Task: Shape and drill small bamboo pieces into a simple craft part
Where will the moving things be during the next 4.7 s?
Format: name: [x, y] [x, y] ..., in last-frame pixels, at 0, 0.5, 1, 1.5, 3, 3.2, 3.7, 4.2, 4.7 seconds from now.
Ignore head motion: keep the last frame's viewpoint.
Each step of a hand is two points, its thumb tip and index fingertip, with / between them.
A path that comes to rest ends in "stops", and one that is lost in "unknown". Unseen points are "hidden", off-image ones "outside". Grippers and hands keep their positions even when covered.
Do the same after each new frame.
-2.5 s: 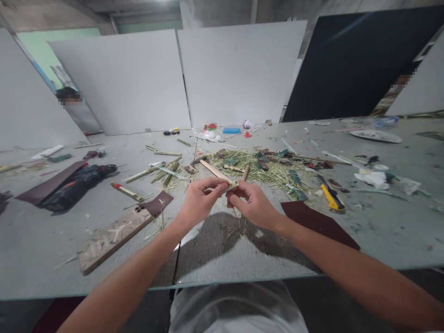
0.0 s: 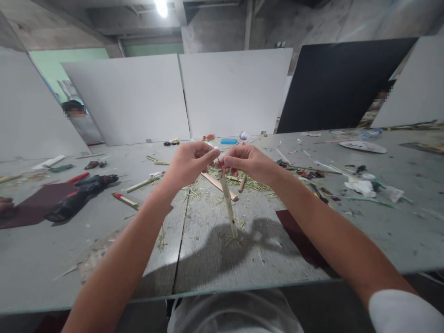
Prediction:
short green bamboo tube: [228, 201] [217, 188] [219, 195] [218, 194] [213, 194] [218, 196] [218, 197] [218, 200] [206, 191]
left hand: [222, 152]/[215, 162] [224, 156]/[219, 165] [217, 153]/[214, 148] [219, 157]/[215, 149] [218, 157]/[216, 149] [218, 158]/[217, 148] [218, 165]/[224, 157] [220, 163]/[221, 158] [219, 158]/[205, 162]

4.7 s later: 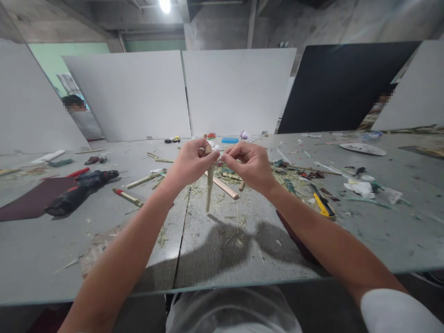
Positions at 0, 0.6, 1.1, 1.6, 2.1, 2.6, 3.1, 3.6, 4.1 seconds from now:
short green bamboo tube: [210, 188] [219, 184] [212, 193] [222, 198] [224, 190] [219, 197] [214, 185] [214, 194] [221, 186]
thin red string: [219, 158] [222, 157] [225, 156] [228, 158] [227, 155] [222, 154] [218, 150] [207, 134] [204, 133]
left hand: [224, 155]/[209, 159] [214, 148]/[225, 151] [225, 154]/[229, 150] [233, 164]/[224, 170] [228, 159]/[223, 166] [226, 154]/[222, 160] [219, 148]/[217, 152] [208, 134]/[207, 141] [206, 133]/[204, 138]
right hand: [223, 156]/[230, 164] [230, 149]/[233, 159] [230, 149]/[233, 158] [228, 150]/[235, 163] [232, 150]/[230, 154] [226, 158]/[227, 160] [221, 170]/[217, 158] [211, 182]/[208, 180] [214, 173]/[213, 155]

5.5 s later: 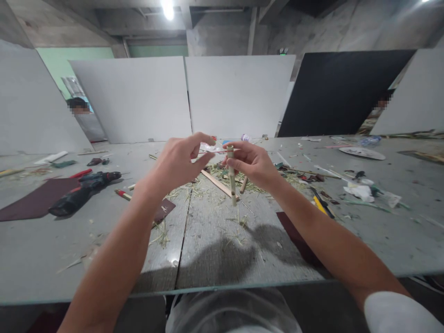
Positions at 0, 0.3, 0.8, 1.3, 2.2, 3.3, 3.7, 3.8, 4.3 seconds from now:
short green bamboo tube: [232, 176] [231, 175] [229, 188] [221, 192] [233, 182] [238, 189] [234, 189] [234, 189] [240, 190]
thin red string: [214, 153] [217, 153] [204, 149] [204, 149] [208, 170] [217, 159] [217, 174] [216, 179] [208, 180]
left hand: [210, 157]/[212, 153] [214, 156]/[199, 167] [199, 133]/[192, 151] [196, 129]/[196, 115] [219, 159]/[214, 167] [219, 158]/[220, 157] [218, 157]/[222, 159] [218, 158]/[222, 160] [212, 156]/[217, 160]
right hand: [225, 162]/[222, 149] [225, 161]/[219, 150] [221, 175]/[215, 163] [216, 176]/[211, 171] [223, 169]/[217, 160] [223, 168]/[231, 160] [222, 167]/[229, 161] [222, 168]/[229, 162] [221, 173]/[225, 166]

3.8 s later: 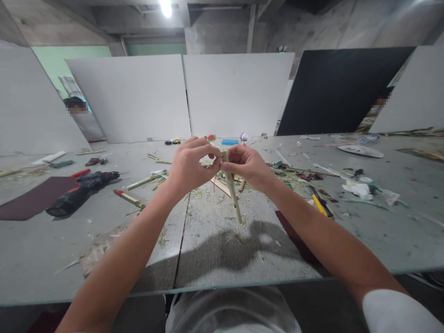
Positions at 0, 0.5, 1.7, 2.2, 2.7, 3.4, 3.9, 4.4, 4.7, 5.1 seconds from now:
short green bamboo tube: [232, 189] [238, 190] [248, 180] [240, 186] [243, 178] [249, 173] [254, 170] [242, 164] [241, 167] [239, 178]
thin red string: [214, 179] [206, 180] [207, 164] [213, 182] [219, 169] [222, 169] [224, 155] [225, 176] [226, 177] hidden
left hand: [216, 157]/[220, 160] [210, 156]/[215, 159] [197, 159]/[196, 162] [204, 153]/[207, 148] [226, 161]/[226, 153] [228, 163]/[223, 156] [210, 157]/[209, 149] [222, 180]/[224, 174] [231, 174]/[214, 185] [217, 181]/[214, 197]
right hand: [220, 167]/[227, 161] [220, 172]/[223, 166] [222, 167]/[222, 165] [219, 164]/[221, 169] [227, 151]/[225, 156] [225, 159]/[228, 162] [233, 155]/[238, 158] [226, 174]/[231, 176] [229, 178]/[234, 179] [235, 187]/[240, 187]

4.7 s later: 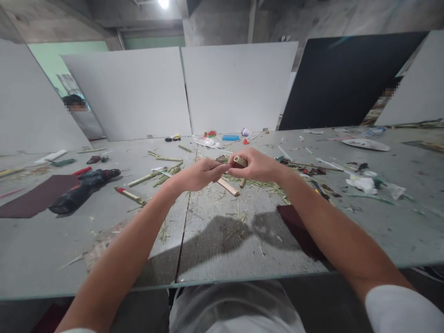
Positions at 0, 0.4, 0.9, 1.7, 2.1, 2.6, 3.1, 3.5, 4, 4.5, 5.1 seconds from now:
short green bamboo tube: [241, 162] [240, 173] [252, 181] [251, 194] [249, 189] [241, 193] [244, 193] [247, 192] [254, 189] [256, 191] [253, 186]
thin red string: [226, 172] hidden hidden [236, 197] [234, 193] [234, 199] [232, 201] [230, 202] [228, 193] stops
left hand: [232, 169]/[214, 181] [218, 177]/[215, 193] [221, 202]/[221, 204] [228, 188]/[226, 199] [223, 184]/[224, 192] [233, 199]/[234, 209] [233, 207]/[236, 210] [232, 209]/[227, 217] [230, 203]/[226, 213] [230, 204]/[225, 215] [226, 198]/[224, 212]
right hand: [230, 174]/[235, 174] [236, 183]/[241, 182] [244, 191]/[246, 191] [246, 203]/[252, 202] [244, 199]/[252, 201] [234, 203]/[236, 205] [234, 201]/[232, 200] [233, 202]/[228, 200] [235, 192]/[232, 193] [234, 197]/[240, 199] [234, 190]/[237, 191]

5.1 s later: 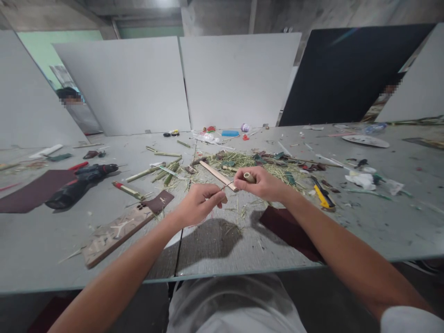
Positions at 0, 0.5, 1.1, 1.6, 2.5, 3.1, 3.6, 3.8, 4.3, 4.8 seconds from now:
short green bamboo tube: [253, 181] [245, 186] [246, 187] [247, 186] [249, 184] [245, 180] [243, 194] [239, 195] [237, 188] [243, 183]
thin red string: [227, 186] [228, 193] [223, 188] [222, 181] [223, 188] [222, 180] [219, 180] [220, 183] stops
left hand: [225, 193]/[223, 207] [228, 197]/[224, 213] [221, 189]/[215, 204] [219, 185]/[212, 200] [218, 188]/[206, 199] [213, 182]/[204, 196] [212, 180]/[202, 195] [214, 183]/[206, 199] [215, 187]/[204, 197] [214, 190]/[202, 197]
right hand: [234, 185]/[236, 186] [227, 196]/[229, 195] [230, 191]/[231, 193] [230, 190]/[231, 191] [232, 187]/[232, 189] [234, 187]/[237, 180] [226, 186]/[218, 176] [217, 192]/[220, 192] [227, 187]/[229, 192] [225, 184]/[231, 191]

